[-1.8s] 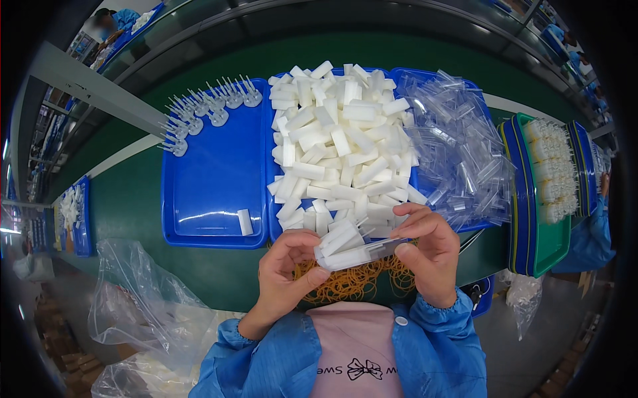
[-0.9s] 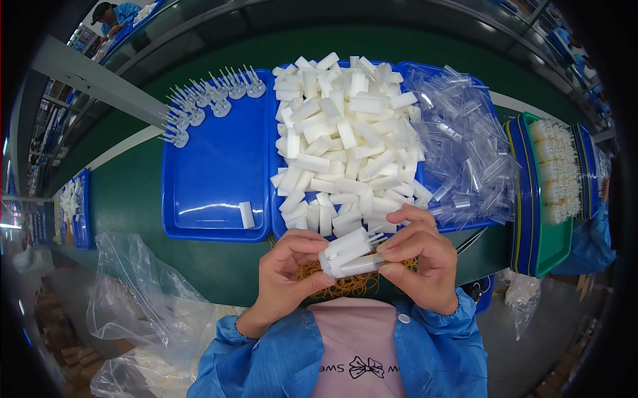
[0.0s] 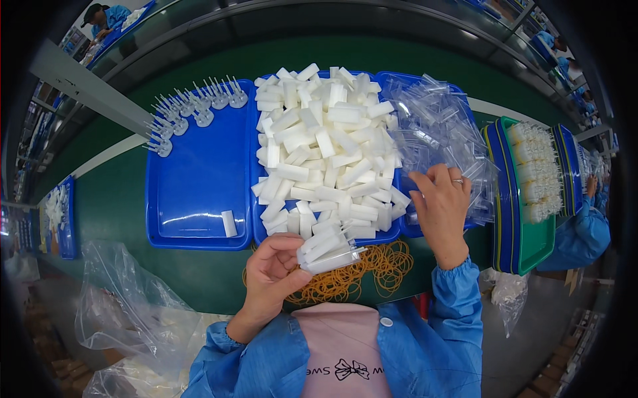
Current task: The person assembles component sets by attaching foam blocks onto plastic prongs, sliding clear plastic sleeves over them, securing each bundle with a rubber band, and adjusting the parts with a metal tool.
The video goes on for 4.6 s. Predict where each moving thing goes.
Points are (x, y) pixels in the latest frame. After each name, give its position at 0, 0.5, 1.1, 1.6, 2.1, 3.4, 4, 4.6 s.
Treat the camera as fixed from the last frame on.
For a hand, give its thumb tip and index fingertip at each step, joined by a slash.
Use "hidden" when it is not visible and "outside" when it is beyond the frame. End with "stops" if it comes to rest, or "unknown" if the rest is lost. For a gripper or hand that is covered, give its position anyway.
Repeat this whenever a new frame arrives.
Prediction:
white foam and plastic prong assembly: (326, 251) (326, 251) (336, 259) (339, 260) (348, 267) (351, 276) (353, 273) (345, 267)
clear plastic sleeve: hidden hidden (388, 240) (382, 244) (386, 256) (382, 261) stops
left hand: (310, 276)/(301, 244) (309, 276)/(301, 244) (321, 288)/(309, 258) (325, 285)/(318, 247) (333, 293)/(340, 259) (330, 299)/(350, 272) (331, 297)/(348, 269) (329, 289)/(326, 267)
right hand: (417, 193)/(416, 177) (416, 191)/(416, 177) (399, 245)/(409, 220) (390, 252)/(398, 222) (386, 271)/(404, 236) (380, 273)/(391, 240) (379, 279)/(392, 252) (381, 274)/(391, 246)

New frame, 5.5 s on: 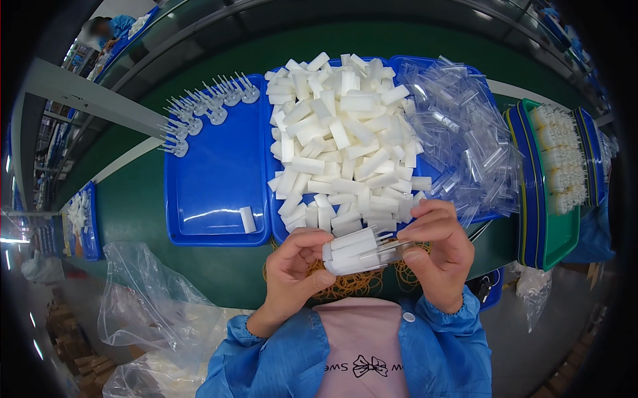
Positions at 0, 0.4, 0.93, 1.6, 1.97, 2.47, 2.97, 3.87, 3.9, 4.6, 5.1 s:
white foam and plastic prong assembly: (353, 253) (358, 261) (357, 264) (360, 251) (332, 238) (331, 237) (338, 241) (339, 248) (339, 249) (348, 267) (349, 267)
clear plastic sleeve: (387, 253) (367, 269) (362, 273) hidden hidden hidden hidden hidden hidden hidden hidden
clear plastic sleeve: hidden hidden hidden hidden hidden hidden hidden (446, 184) (445, 187) (412, 255) (394, 262)
left hand: (335, 281)/(326, 233) (339, 288)/(330, 249) (349, 294)/(335, 259) (337, 267)/(350, 241) (318, 251)/(333, 224) (300, 247)/(320, 214) (314, 256)/(327, 218) (315, 264)/(329, 224) (316, 265)/(330, 225) (349, 299)/(340, 255) (349, 294)/(342, 256)
right hand: (400, 253)/(408, 237) (388, 276)/(401, 267) (374, 279)/(386, 263) (349, 268)/(360, 232) (382, 256)/(401, 187) (435, 160)/(438, 129) (439, 166)/(440, 148) (437, 182)/(442, 166) (440, 184)/(448, 169) (411, 262)/(423, 228) (383, 277)/(413, 238)

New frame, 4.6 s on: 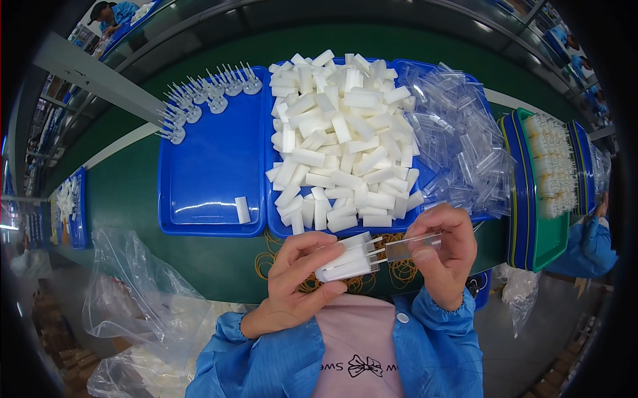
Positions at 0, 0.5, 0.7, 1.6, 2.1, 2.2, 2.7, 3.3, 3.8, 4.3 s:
white foam and plastic prong assembly: (346, 259) (347, 259) (346, 259) (343, 264) (360, 264) (366, 272) (345, 289) (244, 263) (326, 290) (357, 277)
clear plastic sleeve: (412, 247) (393, 254) (386, 256) (365, 266) hidden hidden hidden hidden hidden hidden
yellow rubber band: hidden hidden hidden hidden hidden hidden hidden hidden (349, 265) (379, 278)
left hand: (346, 291)/(338, 246) (346, 287)/(341, 248) (346, 290)/(339, 249) (344, 290)/(337, 249) (343, 263)/(368, 233) (348, 274)/(377, 242) (352, 275)/(374, 249) (280, 280)/(269, 234) (349, 312)/(346, 262) (364, 293)/(370, 266)
right hand: (411, 254)/(422, 221) (382, 268)/(412, 231) (379, 270)/(409, 242) (372, 281)/(394, 255) (354, 302)/(369, 238) (349, 310)/(368, 242) (343, 301)/(327, 277) (363, 288)/(359, 282) (363, 266)/(364, 261) (353, 320)/(344, 321)

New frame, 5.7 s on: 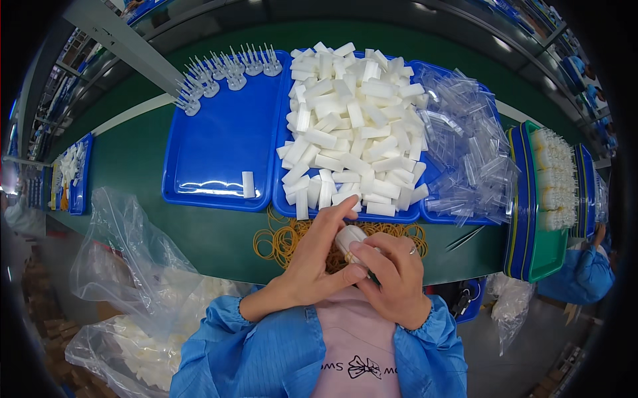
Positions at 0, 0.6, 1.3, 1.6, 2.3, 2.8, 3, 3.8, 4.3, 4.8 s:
white foam and plastic prong assembly: (353, 245) (367, 261) (361, 267) (354, 260) (354, 262) (363, 250) (358, 257) (344, 253) (343, 250) (338, 252)
yellow rubber band: (351, 255) (367, 269) (359, 280) (351, 268) (352, 268) (363, 246) (342, 263) (345, 250) (348, 247) (338, 253)
left hand: (364, 271)/(353, 199) (350, 304)/(337, 215) (344, 318)/(349, 212) (334, 299)/(328, 196) (341, 291)/(327, 201) (359, 280)/(361, 207) (358, 276)/(373, 230) (329, 218)/(366, 219) (339, 225)/(365, 215) (348, 264)/(365, 244)
right hand: (355, 274)/(354, 248) (371, 300)/(391, 223) (359, 302)/(390, 257) (351, 301)/(395, 224) (358, 288)/(376, 232) (375, 276)/(372, 223) (375, 271)/(355, 236) (341, 280)/(356, 230) (342, 275)/(356, 225) (342, 282)/(362, 228)

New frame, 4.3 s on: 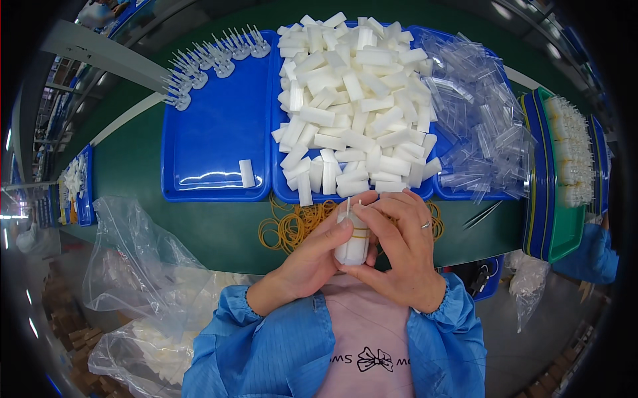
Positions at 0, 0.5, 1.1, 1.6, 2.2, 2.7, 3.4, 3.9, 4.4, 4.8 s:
white foam and plastic prong assembly: (352, 238) (346, 241) (345, 241) (359, 235) (362, 242) (361, 244) (317, 216) (332, 225) (357, 237) (368, 244)
yellow rubber band: (357, 234) (346, 242) (346, 235) (359, 233) (362, 245) (357, 256) (317, 225) (331, 233) (347, 241) (365, 247)
metal tweezers: (482, 215) (482, 215) (482, 215) (482, 215) (482, 215) (482, 215) (482, 215) (494, 230) (499, 230) (468, 229)
left hand: (345, 211)/(374, 197) (357, 255)/(376, 229) (352, 243)/(373, 227) (358, 241)/(367, 198) (347, 237)/(376, 209) (369, 277)/(364, 208) (297, 220)/(321, 182) (312, 225)/(342, 190) (365, 258)/(363, 203) (381, 272)/(385, 212)
right hand: (353, 264)/(363, 210) (353, 271)/(370, 214) (359, 263)/(365, 213) (372, 258)/(376, 212) (364, 261)/(378, 221) (361, 261)/(372, 247) (499, 227)/(501, 217) (495, 234)/(497, 229) (486, 226)/(484, 222) (466, 235)/(452, 225)

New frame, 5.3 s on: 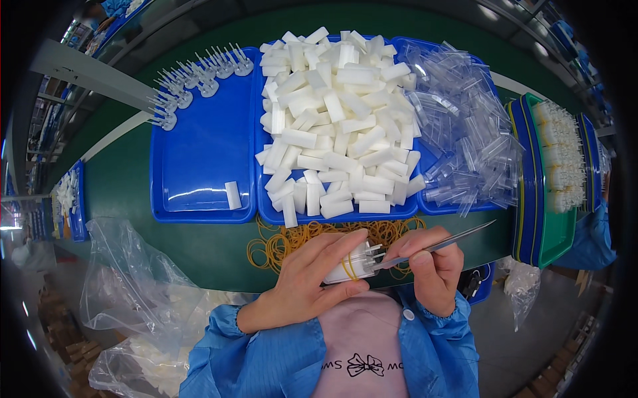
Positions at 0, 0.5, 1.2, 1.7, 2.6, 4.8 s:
white foam and plastic prong assembly: (350, 263) (348, 261) (343, 262) (341, 263) (338, 253) (494, 276)
yellow rubber band: (349, 267) (345, 265) (339, 263) (330, 265) (338, 253) (487, 275)
metal tweezers: (436, 246) (433, 250) (433, 243) (454, 242) (463, 226) (463, 226)
left hand: (365, 288)/(365, 233) (356, 279)/(356, 235) (360, 279)/(352, 223) (355, 288)/(348, 233) (315, 226)/(366, 228) (329, 281)/(359, 241)
right hand: (417, 255)/(400, 250) (407, 260)/(400, 253) (429, 246)/(416, 238) (452, 246)/(437, 238) (421, 265)/(432, 240) (483, 300)/(513, 257)

